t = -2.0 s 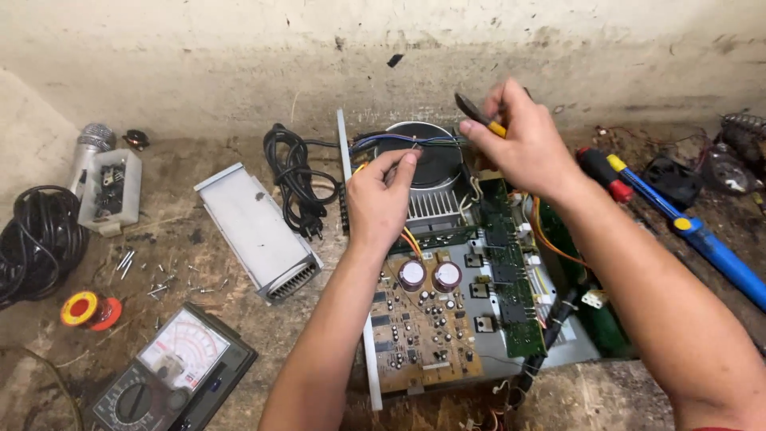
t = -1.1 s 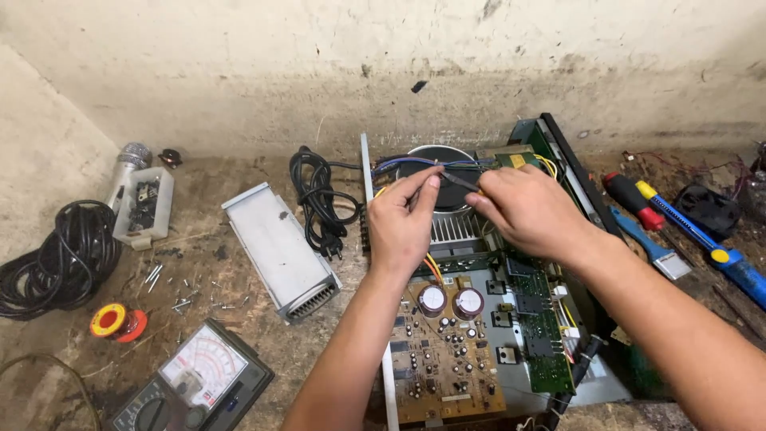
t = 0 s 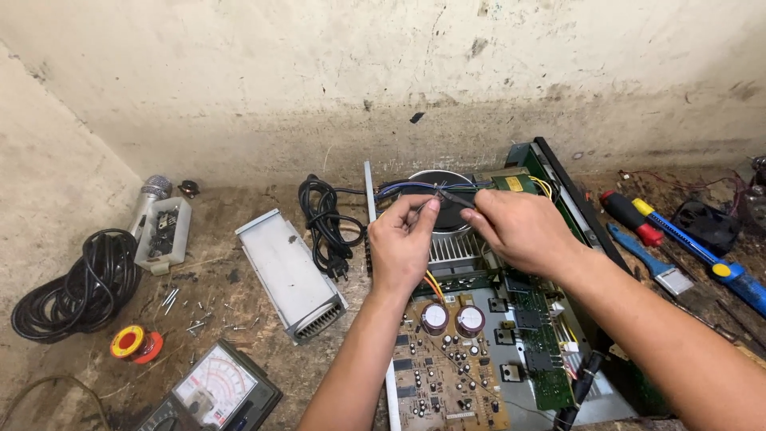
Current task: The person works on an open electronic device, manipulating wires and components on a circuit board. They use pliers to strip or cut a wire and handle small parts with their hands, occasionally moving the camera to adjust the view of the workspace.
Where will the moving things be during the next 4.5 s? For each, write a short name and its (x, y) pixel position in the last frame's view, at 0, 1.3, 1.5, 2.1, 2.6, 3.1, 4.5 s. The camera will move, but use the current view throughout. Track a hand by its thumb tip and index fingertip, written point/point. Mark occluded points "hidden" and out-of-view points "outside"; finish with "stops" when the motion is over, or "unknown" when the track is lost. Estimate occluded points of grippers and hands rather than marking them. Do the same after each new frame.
yellow-handled cutting pliers: (464, 201) hidden hidden (701, 285) stops
short thin wire piece: (439, 192) (437, 194) (436, 192) (447, 202) (451, 201) (449, 202) (461, 167)
left hand: (433, 206)/(438, 202) (423, 205)/(428, 201) (422, 202)/(427, 199) (434, 206)/(438, 205) (436, 205)/(440, 204) (439, 206)/(443, 203) (448, 161)/(448, 159)
right hand: (467, 216)/(488, 219) (667, 265)/(686, 279) (633, 188)/(640, 192) (469, 201)/(464, 170) (493, 183)/(492, 178) (459, 215)/(453, 191) (485, 149)/(473, 137)

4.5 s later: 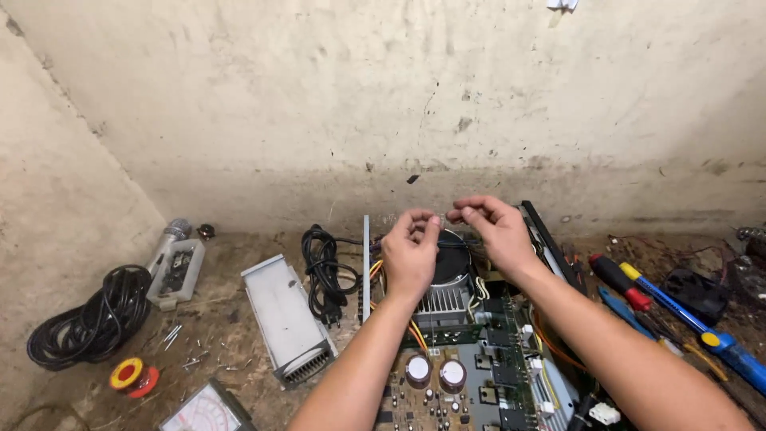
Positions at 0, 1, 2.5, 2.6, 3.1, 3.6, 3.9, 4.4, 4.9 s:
left hand: (432, 218)/(432, 216) (445, 225)/(444, 221) (450, 228)/(450, 226) (450, 228)/(450, 225) (448, 227)/(448, 225) stops

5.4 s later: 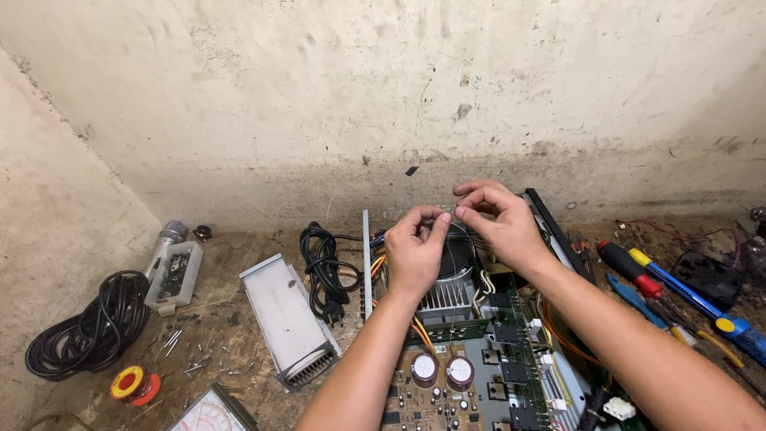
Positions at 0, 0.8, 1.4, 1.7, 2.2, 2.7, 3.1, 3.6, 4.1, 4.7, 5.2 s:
right hand: (458, 210)/(460, 209) (464, 206)/(457, 187) (461, 207)/(455, 190) (461, 207)/(454, 190) (461, 207)/(455, 189) (462, 207)/(455, 190) (463, 206)/(456, 189) (462, 207)/(456, 192) (461, 209)/(461, 204) (460, 213)/(449, 206) (458, 213)/(455, 210)

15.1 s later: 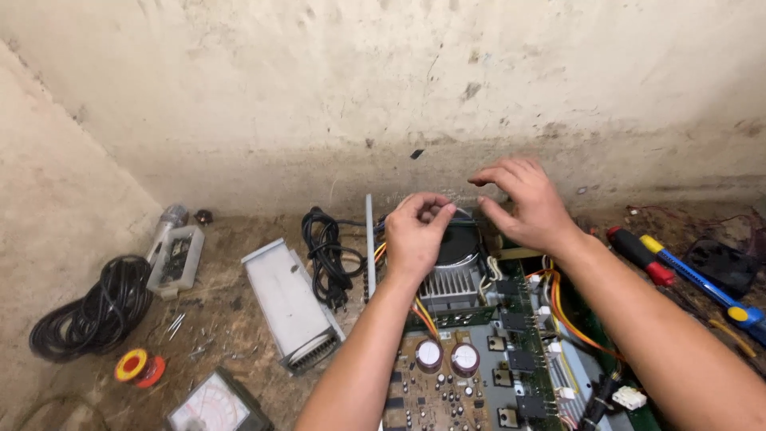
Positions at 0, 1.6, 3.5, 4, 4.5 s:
short thin wire piece: (461, 210) (527, 312) hidden hidden hidden
left hand: (451, 210)/(447, 204) (538, 348)/(526, 319) (280, 298)/(282, 298) (536, 356)/(533, 340) (521, 350)/(526, 342)
right hand: (481, 195)/(477, 180) (528, 301)/(519, 300) (761, 331)/(738, 267) (592, 332)/(578, 323) (563, 332)/(556, 321)

